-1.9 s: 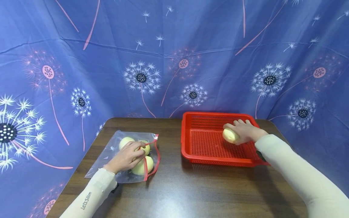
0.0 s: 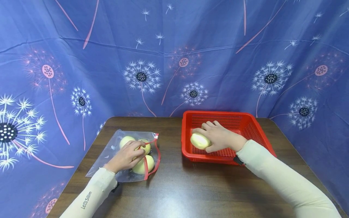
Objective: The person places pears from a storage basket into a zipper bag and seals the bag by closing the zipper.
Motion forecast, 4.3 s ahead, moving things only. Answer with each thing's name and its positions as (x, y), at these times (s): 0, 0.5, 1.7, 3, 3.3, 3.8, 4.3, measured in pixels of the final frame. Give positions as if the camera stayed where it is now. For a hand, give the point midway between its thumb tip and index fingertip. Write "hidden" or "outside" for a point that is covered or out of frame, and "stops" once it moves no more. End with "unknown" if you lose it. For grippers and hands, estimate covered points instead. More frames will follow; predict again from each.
pale yellow pear: (200, 140) (190, 145) (169, 156) (159, 157) (158, 156) (155, 156) (154, 155)
right hand: (204, 142) (193, 146) (171, 159) (160, 160) (159, 159) stops

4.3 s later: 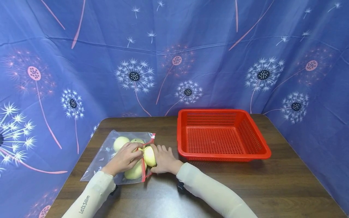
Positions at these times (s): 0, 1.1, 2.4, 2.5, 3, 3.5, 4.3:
right hand: (153, 159) (156, 158) (155, 156) (156, 155) (157, 153) (157, 150) (156, 149)

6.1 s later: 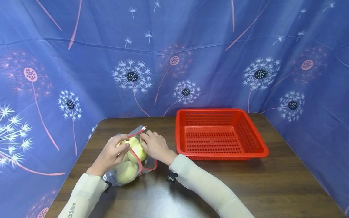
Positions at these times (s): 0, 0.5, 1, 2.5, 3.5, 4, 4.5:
pale yellow pear: (139, 151) (139, 151) (139, 150) (152, 148) (161, 147) stops
clear bag with red zipper: (128, 159) (129, 157) (130, 155) (145, 152) (155, 150) stops
left hand: (131, 150) (128, 147) (124, 145) (124, 140) (142, 141) (148, 143) (149, 144)
right hand: (145, 142) (145, 139) (145, 134) (152, 119) (152, 113) (150, 116) (150, 116)

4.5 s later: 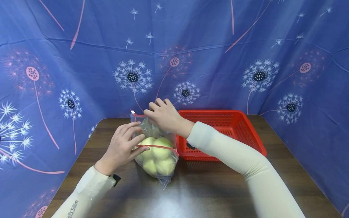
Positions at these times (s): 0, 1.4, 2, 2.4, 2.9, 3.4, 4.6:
left hand: (148, 144) (130, 113) (130, 117) (130, 119) (135, 121) stops
right hand: (150, 116) (150, 117) (151, 116) (151, 116) (152, 120) (144, 124) (143, 123)

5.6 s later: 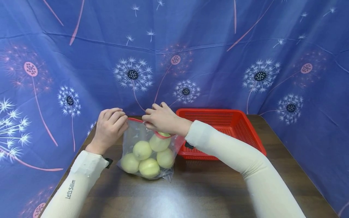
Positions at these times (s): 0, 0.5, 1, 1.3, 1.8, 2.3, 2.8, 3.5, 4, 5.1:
pale yellow pear: (160, 142) (160, 143) (159, 143) (158, 144) (156, 144) (154, 144) (154, 145) stops
clear bag with red zipper: (149, 150) (149, 150) (148, 150) (147, 151) (145, 151) (144, 151) (143, 151) (141, 152) stops
left hand: (128, 118) (123, 119) (118, 119) (115, 120) (110, 122) (105, 124) (102, 126) (98, 130) (95, 132) (96, 134)
right hand: (148, 124) (151, 126) (155, 127) (157, 128) (162, 129) (166, 129) (170, 128) (173, 128) (177, 127) (175, 130)

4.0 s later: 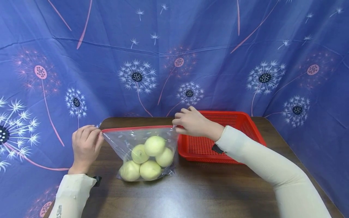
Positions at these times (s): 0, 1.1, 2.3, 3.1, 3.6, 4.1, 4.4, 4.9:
pale yellow pear: (155, 146) (155, 147) (156, 148) (148, 154) (148, 151) (149, 148) stops
clear bag with red zipper: (144, 153) (144, 154) (143, 155) (137, 161) (138, 159) (138, 157) stops
left hand: (100, 132) (101, 135) (109, 134) (106, 134) (111, 130) (114, 128) (115, 128) (117, 128)
right hand: (180, 128) (178, 131) (178, 128) (172, 130) (171, 127) (170, 125) (169, 124) (167, 125)

